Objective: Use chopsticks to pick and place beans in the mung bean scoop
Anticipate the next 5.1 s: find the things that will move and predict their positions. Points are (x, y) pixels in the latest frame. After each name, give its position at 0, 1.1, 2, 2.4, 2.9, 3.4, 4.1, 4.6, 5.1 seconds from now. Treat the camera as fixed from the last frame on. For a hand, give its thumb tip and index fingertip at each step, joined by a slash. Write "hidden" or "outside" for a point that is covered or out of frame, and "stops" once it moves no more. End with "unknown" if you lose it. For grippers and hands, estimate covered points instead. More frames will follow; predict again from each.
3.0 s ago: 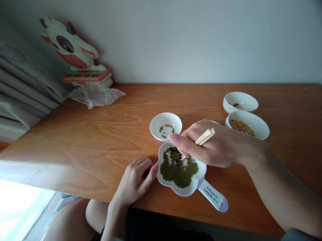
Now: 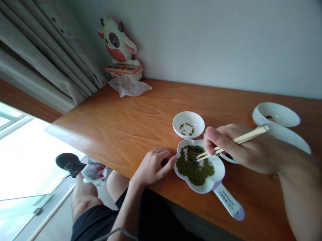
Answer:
pair of wooden chopsticks: (232, 143) (225, 146) (227, 151) (226, 150) (226, 149) (228, 149) (225, 151) stops
right hand: (205, 136)/(217, 157) (199, 142)/(223, 157) (199, 144)/(222, 159) (198, 143)/(215, 159) (197, 142)/(214, 158) (200, 142)/(217, 159) (195, 146)/(212, 160) stops

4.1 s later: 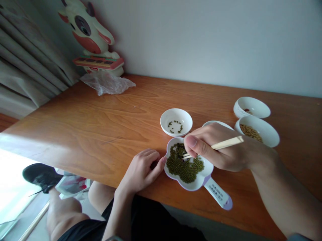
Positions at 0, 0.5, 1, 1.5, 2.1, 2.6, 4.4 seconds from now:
pair of wooden chopsticks: (213, 147) (213, 149) (213, 150) (213, 151) (214, 150) (213, 150) (273, 126)
right hand: (184, 146)/(201, 157) (184, 146)/(202, 159) (184, 147)/(203, 157) (184, 148)/(201, 157) (183, 144)/(200, 157) (183, 147)/(199, 158) (275, 98)/(248, 135)

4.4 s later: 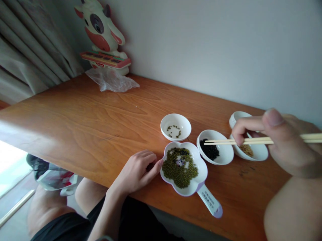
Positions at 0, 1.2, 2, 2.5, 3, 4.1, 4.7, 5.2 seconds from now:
pair of wooden chopsticks: (264, 141) (213, 162) (213, 162) (213, 163) (213, 163) (266, 142) (279, 136) (283, 134)
small black bean: hidden hidden hidden hidden hidden (200, 142) (213, 139) (215, 137)
right hand: (267, 117)/(242, 146) (181, 153)/(195, 170) (181, 154)/(196, 168) (181, 156)/(196, 171) (181, 157)/(197, 170) (248, 120)/(240, 147) (265, 113)/(248, 136) (264, 111)/(248, 135)

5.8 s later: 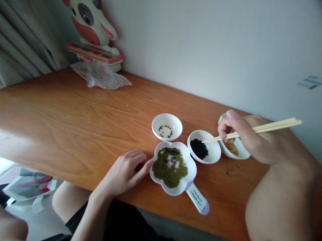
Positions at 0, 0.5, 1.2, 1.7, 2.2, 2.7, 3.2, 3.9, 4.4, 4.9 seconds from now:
pair of wooden chopsticks: (252, 131) (213, 133) (215, 135) (216, 135) (240, 135) (205, 154) (198, 157) (197, 159) (201, 159) (197, 162)
right hand: (227, 114)/(227, 138) (200, 120)/(209, 143) (201, 120)/(212, 142) (200, 123)/(210, 143) (214, 120)/(210, 143) (178, 146)/(186, 163) (170, 152)/(184, 165) (169, 152)/(182, 167) (172, 152)/(184, 167) (170, 156)/(183, 167)

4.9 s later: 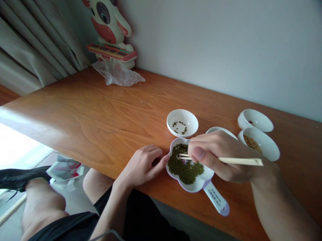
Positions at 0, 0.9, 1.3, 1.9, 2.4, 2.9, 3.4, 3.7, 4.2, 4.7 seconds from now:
pair of wooden chopsticks: (220, 160) (277, 147) (318, 136) (223, 156) (218, 156) (216, 158) (217, 160) stops
small black bean: (179, 156) (196, 142) hidden hidden hidden hidden hidden hidden hidden hidden
right hand: (191, 152)/(203, 165) (243, 129)/(232, 152) (275, 110)/(261, 139) (199, 146)/(208, 166) (195, 147)/(205, 164) (192, 150)/(206, 164) (190, 154)/(208, 166) (189, 153)/(205, 167) (189, 152)/(207, 168) (187, 154)/(203, 168)

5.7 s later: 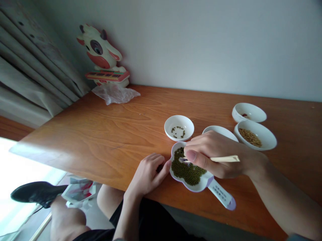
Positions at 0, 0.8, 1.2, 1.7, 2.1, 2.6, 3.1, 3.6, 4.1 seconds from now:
pair of wooden chopsticks: (211, 159) (209, 158) (211, 157) (212, 152) stops
right hand: (184, 157)/(203, 166) (185, 156)/(204, 164) (187, 154)/(206, 161) (188, 148)/(202, 160) stops

